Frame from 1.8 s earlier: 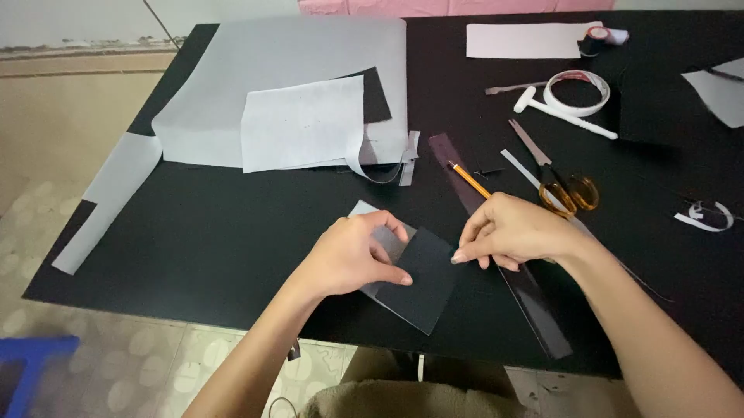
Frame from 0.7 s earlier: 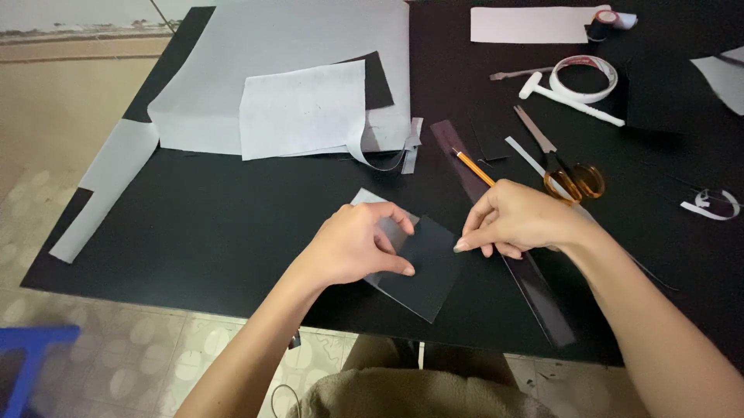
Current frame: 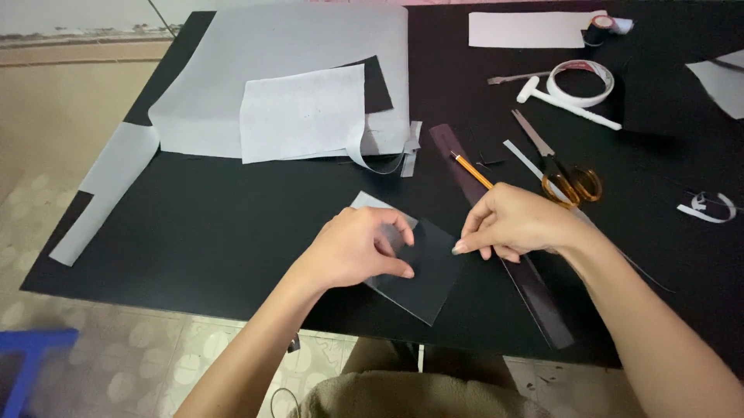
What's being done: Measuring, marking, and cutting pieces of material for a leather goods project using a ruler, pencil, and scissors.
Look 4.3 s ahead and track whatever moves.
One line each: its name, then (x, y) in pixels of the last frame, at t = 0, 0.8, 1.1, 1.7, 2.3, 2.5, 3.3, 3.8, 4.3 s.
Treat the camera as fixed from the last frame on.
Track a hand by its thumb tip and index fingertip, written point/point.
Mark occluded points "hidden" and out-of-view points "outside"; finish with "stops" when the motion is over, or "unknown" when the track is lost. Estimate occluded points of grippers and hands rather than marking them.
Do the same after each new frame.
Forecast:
small black leather piece: (425, 269) (426, 274) (430, 273) (434, 275) stops
left hand: (409, 273)/(409, 246) (413, 273)/(430, 236) (412, 273)/(429, 235) (410, 276)/(430, 234) (408, 280)/(426, 232) (426, 307)/(450, 253) (410, 319)/(432, 225) (409, 318)/(433, 225) (425, 271)/(434, 229)
right hand: (464, 249)/(463, 250) (464, 282)/(451, 258) (451, 287)/(453, 257) (434, 312)/(454, 255) (435, 313)/(456, 254) (437, 314)/(457, 253) (428, 321)/(457, 252) stops

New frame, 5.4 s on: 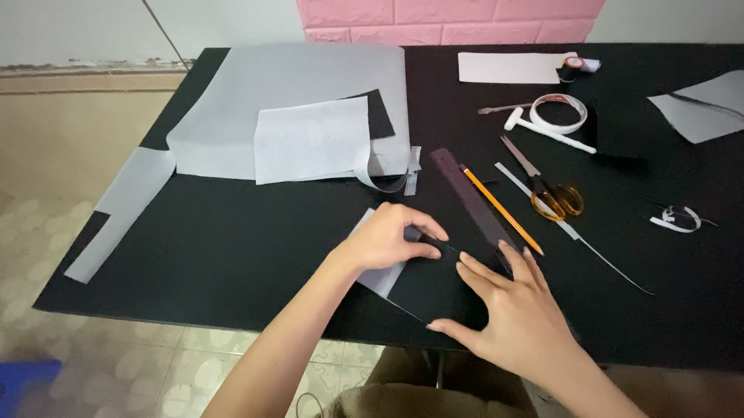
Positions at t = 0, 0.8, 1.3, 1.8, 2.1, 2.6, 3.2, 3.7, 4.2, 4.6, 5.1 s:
left hand: (439, 258)/(447, 242) (430, 241)/(435, 241) (429, 241)/(434, 237) (427, 239)/(431, 237) (422, 241)/(438, 241) (413, 315)/(439, 242) (414, 313)/(439, 241) (415, 313)/(438, 240) (416, 314)/(437, 241) (417, 313)/(434, 231) (417, 314)/(434, 233)
right hand: (434, 327)/(460, 263) (437, 318)/(460, 264) (435, 316)/(436, 277) (433, 316)/(440, 275) (435, 317)/(453, 267) (435, 316)/(455, 267) (437, 313)/(452, 264) (436, 315)/(453, 265) (432, 313)/(450, 265) (434, 313)/(417, 273) (434, 314)/(417, 271)

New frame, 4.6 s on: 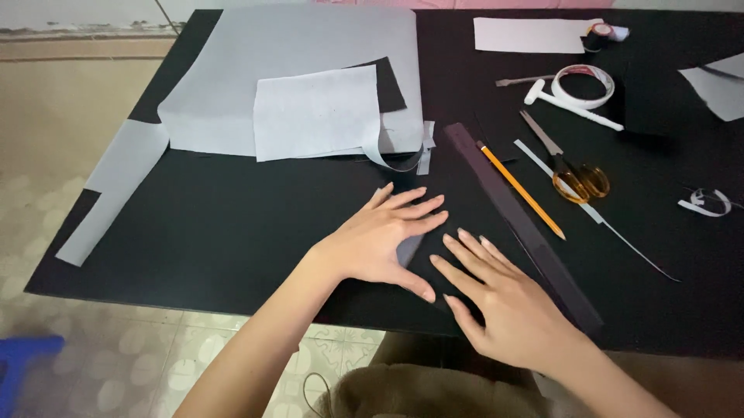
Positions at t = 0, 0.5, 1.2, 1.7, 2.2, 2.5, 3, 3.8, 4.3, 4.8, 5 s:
long grey-backed leather piece: (415, 246) (414, 247) (414, 248) (414, 247) (415, 245) (415, 245) (414, 248) (422, 257) (426, 260) (418, 254) (417, 252)
left hand: (431, 301)/(448, 214) (430, 301)/(448, 215) (431, 300)/(450, 215) (424, 275)/(445, 215) (422, 288)/(442, 209) (422, 292)/(447, 218) (436, 225)/(437, 219) (445, 229)/(454, 224) (448, 224)/(457, 220) (442, 225)/(452, 231) (440, 227)/(450, 230)
right hand: (449, 300)/(430, 258) (449, 301)/(430, 256) (449, 299)/(433, 255) (442, 298)/(422, 262) (440, 304)/(420, 270) (438, 307)/(419, 272) (443, 294)/(414, 273) (473, 269)/(486, 218) (489, 254)/(486, 238) (466, 293)/(444, 270) (463, 298)/(439, 280)

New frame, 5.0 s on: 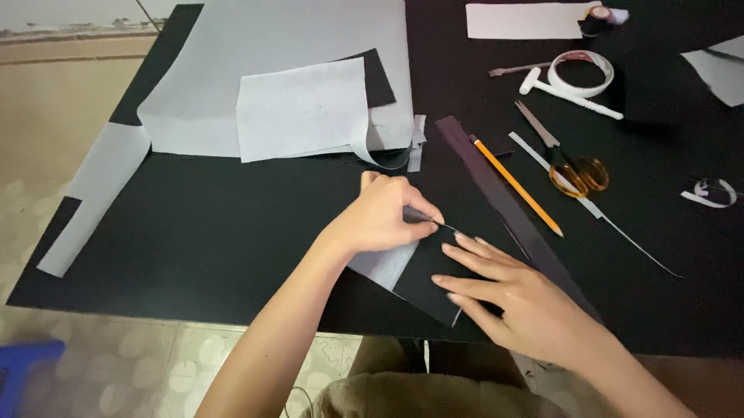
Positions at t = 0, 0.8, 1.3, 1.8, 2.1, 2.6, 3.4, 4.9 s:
left hand: (432, 226)/(442, 228) (419, 313)/(437, 274) (420, 313)/(434, 277) (421, 314)/(433, 278) (423, 304)/(434, 273) (423, 304)/(437, 210) (420, 309)/(441, 223) (423, 315)/(443, 228)
right hand: (455, 300)/(431, 282) (462, 292)/(436, 268) (452, 312)/(435, 263) (450, 312)/(433, 261) (435, 313)/(434, 263) (432, 312)/(431, 254) (436, 313)/(432, 253) (463, 302)/(439, 266)

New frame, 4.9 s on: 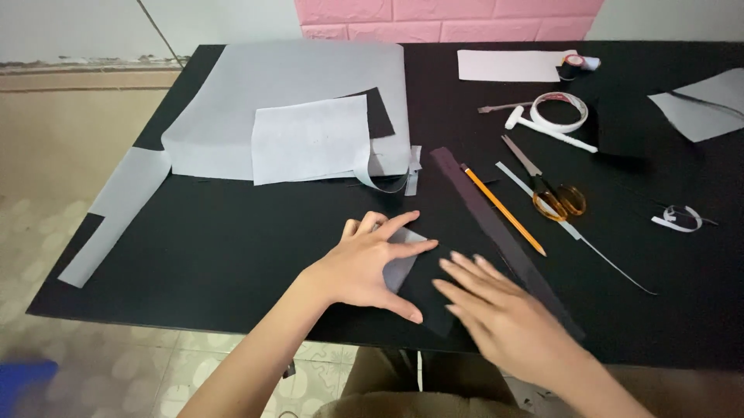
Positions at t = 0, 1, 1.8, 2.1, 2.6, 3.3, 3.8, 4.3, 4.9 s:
left hand: (419, 324)/(437, 246) (376, 257)/(348, 224) (408, 280)/(420, 256) (394, 282)/(410, 254) (339, 233)/(352, 189) (425, 325)/(436, 246) (426, 324)/(435, 245) (426, 328)/(436, 247) (429, 315)/(437, 244)
right hand: (456, 314)/(433, 281) (441, 314)/(414, 289) (441, 314)/(417, 290) (442, 314)/(416, 291) (442, 313)/(414, 292) (454, 308)/(432, 283) (464, 322)/(446, 301) (448, 329)/(436, 295) (446, 330)/(430, 301)

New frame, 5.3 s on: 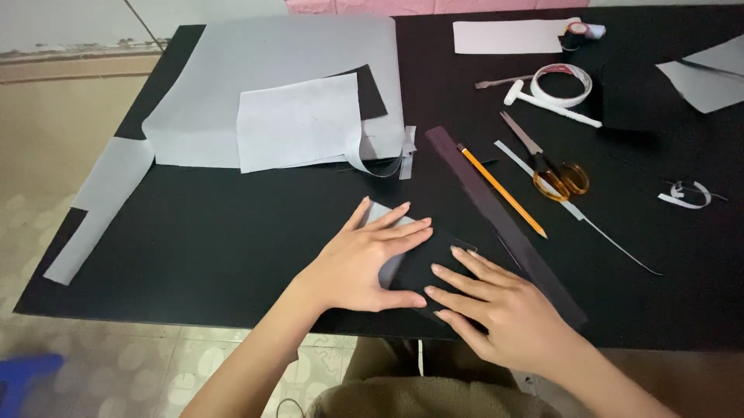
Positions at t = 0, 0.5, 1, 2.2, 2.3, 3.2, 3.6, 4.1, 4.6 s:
small black leather piece: (434, 278) (434, 278) (435, 277) (439, 272) (441, 273) (427, 256) (420, 257) stops
long grey-backed leather piece: (401, 259) (401, 259) (402, 259) (408, 251) (410, 252) (414, 223) stops
left hand: (423, 304)/(431, 230) (424, 305)/(431, 229) (424, 305)/(432, 230) (406, 281)/(379, 220) (401, 278)/(372, 204) (388, 233)/(368, 158) (396, 258)/(397, 234) (407, 281)/(398, 233) (405, 289)/(399, 234)
right hand: (441, 318)/(426, 290) (441, 316)/(427, 289) (441, 315)/(427, 289) (435, 317)/(428, 288) (439, 311)/(429, 288) (412, 283)/(406, 254) (432, 274)/(413, 257) (467, 259)/(434, 253) (464, 257)/(431, 254)

